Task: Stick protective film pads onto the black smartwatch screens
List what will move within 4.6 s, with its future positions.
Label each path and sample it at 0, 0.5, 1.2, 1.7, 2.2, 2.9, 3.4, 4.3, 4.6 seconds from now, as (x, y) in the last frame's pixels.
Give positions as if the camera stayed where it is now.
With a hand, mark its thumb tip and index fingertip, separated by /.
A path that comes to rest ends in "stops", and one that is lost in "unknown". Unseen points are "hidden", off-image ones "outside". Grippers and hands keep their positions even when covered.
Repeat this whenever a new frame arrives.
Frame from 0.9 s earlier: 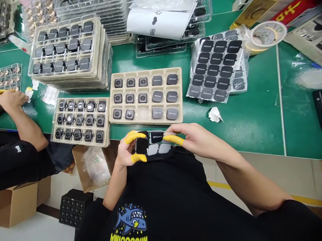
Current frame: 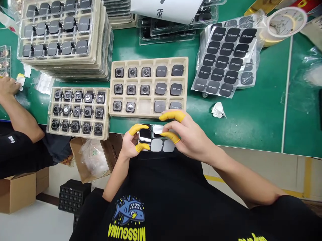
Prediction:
black square smartwatch: (145, 135) (149, 136) (150, 139) stops
black protective film pad: (158, 131) (157, 139) (152, 139) (151, 139) stops
clear backing sheet with white squares: (162, 145) (167, 139) (165, 147) (166, 148) (166, 148) (165, 148) (165, 148) (165, 141) (162, 150)
left hand: (148, 152)/(147, 128) (153, 154)/(151, 127) (153, 158)/(152, 129) (152, 161)/(150, 129) (154, 160)/(150, 129) (155, 158)/(150, 129) (155, 157)/(149, 129) (151, 156)/(150, 129) (152, 159)/(150, 133)
right hand: (166, 130)/(163, 134) (163, 137)/(167, 140) (154, 135)/(160, 140) (154, 134)/(159, 140) (154, 135)/(159, 139) (155, 134)/(158, 138) (154, 135)/(158, 139) (156, 142)/(157, 133) (149, 141)/(154, 139)

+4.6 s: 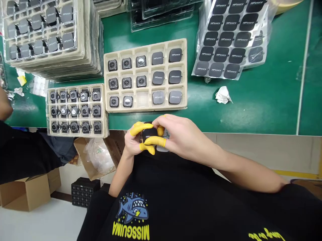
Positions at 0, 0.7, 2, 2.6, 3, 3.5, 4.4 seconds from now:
black square smartwatch: (149, 135) (138, 129) (145, 130) stops
black protective film pad: (149, 135) (138, 129) (146, 133) stops
clear backing sheet with white squares: (163, 144) (164, 153) (164, 135) (165, 128) (165, 128) stops
left hand: (153, 154)/(150, 127) (139, 141)/(141, 121) (156, 150)/(145, 122) (152, 152)/(145, 122) (154, 152)/(145, 123) (152, 156)/(145, 123) (152, 157)/(143, 123)
right hand: (148, 135)/(154, 133) (160, 129)/(157, 129) (151, 125)/(151, 129) stops

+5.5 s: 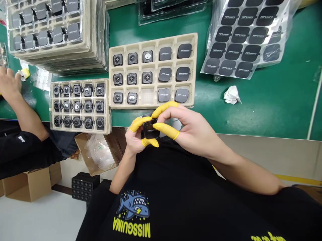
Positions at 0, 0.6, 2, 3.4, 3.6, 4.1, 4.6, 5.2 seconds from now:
black square smartwatch: (150, 129) (150, 129) (149, 130) (145, 95) stops
black square smartwatch: (147, 78) (147, 78) (147, 78) (158, 96) (150, 137) (155, 139) (157, 140) (156, 133)
black protective film pad: (151, 131) (150, 131) (149, 130) (145, 95) stops
black protective film pad: hidden hidden hidden (137, 125) (139, 125) (146, 126) (154, 126) (154, 121)
clear backing sheet with white squares: (172, 126) (169, 127) (164, 112) (147, 129) (147, 132) (164, 148) (165, 123) (169, 129)
left hand: (156, 153)/(148, 120) (157, 149)/(149, 121) (156, 143)/(146, 121) (134, 132)/(143, 127) (150, 140)/(145, 125) (155, 139)/(157, 139) (161, 144)/(159, 131) (157, 137)/(149, 124)
right hand: (156, 124)/(160, 129) (156, 125)/(157, 128) (146, 127)/(150, 127) (149, 97)/(151, 93) (150, 131)/(153, 126) (161, 134)/(156, 130) (160, 136)/(159, 135) outside

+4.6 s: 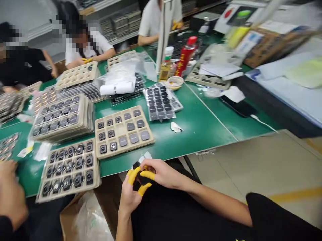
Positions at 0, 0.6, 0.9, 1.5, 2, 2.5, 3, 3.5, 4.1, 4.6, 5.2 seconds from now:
black square smartwatch: (139, 177) (144, 174) (146, 173) (140, 173) (140, 171) (139, 176) (135, 173) (129, 175) (130, 177) (125, 180) (131, 177)
black protective film pad: (136, 165) (140, 163) (143, 163) (135, 163) (137, 160) (138, 165) (132, 163) (130, 163) (128, 165) (125, 168) (130, 166)
clear backing sheet with white squares: (144, 161) (155, 166) (157, 168) (149, 166) (149, 161) (150, 166) (143, 163) (139, 161) (140, 168) (142, 177) (141, 166)
crumpled white wipe: (176, 127) (176, 127) (176, 127) (177, 127) (141, 172) (140, 178) (132, 179) (125, 176) (129, 177) (139, 169) (127, 186)
left hand: (147, 182)/(142, 170) (146, 178)/(137, 166) (148, 178)/(140, 168) (143, 179)/(135, 168) (148, 182)/(142, 164) (147, 186)/(142, 167) (142, 184)/(136, 166) (139, 187)/(133, 167) (137, 188)/(132, 166) (129, 196)/(127, 170) (137, 194)/(133, 169)
right hand: (142, 173)/(141, 172) (199, 94)/(202, 89) unknown

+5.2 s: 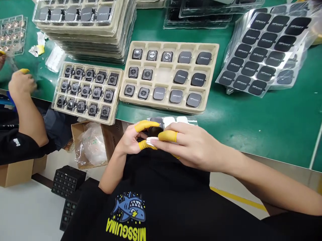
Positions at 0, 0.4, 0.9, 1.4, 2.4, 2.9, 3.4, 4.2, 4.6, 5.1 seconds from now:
black square smartwatch: (155, 133) (154, 135) (154, 135) (156, 137) (153, 134) (153, 133) (158, 142) (163, 147) (165, 149) (162, 145)
black protective film pad: (156, 121) (157, 122) (155, 121) (158, 125) (154, 121) (155, 119) (160, 127) (174, 128) (176, 129) (172, 130)
clear backing sheet with white squares: (172, 127) (172, 139) (170, 137) (174, 132) (169, 126) (173, 135) (173, 138) (180, 139) (183, 144) (179, 146)
crumpled white wipe: (151, 141) (165, 139) (160, 129) (151, 145) (155, 129) (194, 132) (252, 111) (256, 113) stops
left hand: (154, 151)/(156, 126) (153, 154)/(156, 126) (154, 151)/(155, 125) (156, 153)/(158, 129) (154, 151)/(154, 125) (155, 151)/(155, 124) (158, 162)/(161, 133) (164, 164)/(170, 139) (167, 167)/(173, 141) (161, 165)/(166, 137)
right hand: (167, 144)/(154, 143) (182, 144)/(167, 141) (171, 136)/(158, 132) (161, 148)/(151, 147) (167, 134)/(158, 132) (208, 133)/(191, 131) (249, 118)/(254, 109) (176, 132)/(179, 135) (179, 127)/(180, 128) (183, 133)/(173, 140)

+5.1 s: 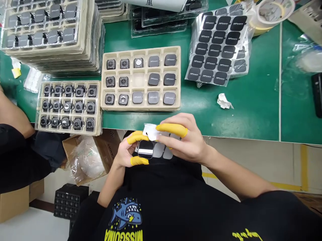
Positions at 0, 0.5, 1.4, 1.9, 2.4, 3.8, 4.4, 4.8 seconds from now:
black square smartwatch: (145, 149) (143, 143) (145, 141) (145, 141) (145, 141) (144, 143) (147, 144) (145, 140)
black protective film pad: (152, 133) (159, 142) (145, 142) (145, 142) (144, 143) (145, 143) (147, 144) (145, 140)
clear backing sheet with white squares: (160, 146) (159, 139) (158, 141) (159, 141) (159, 141) (158, 142) (155, 147) (150, 143)
left hand: (147, 168)/(148, 139) (147, 160)/(144, 133) (149, 160)/(147, 131) (148, 158)/(146, 132) (148, 158)/(146, 132) (148, 159)/(146, 132) (151, 161)/(149, 136) (150, 153)/(146, 131)
right hand: (162, 133)/(155, 141) (171, 139)/(170, 143) (146, 138)/(152, 142) (147, 137)/(152, 142) (147, 138)/(153, 143) (148, 138)/(149, 141) (146, 143)/(150, 141) (138, 144)/(144, 137)

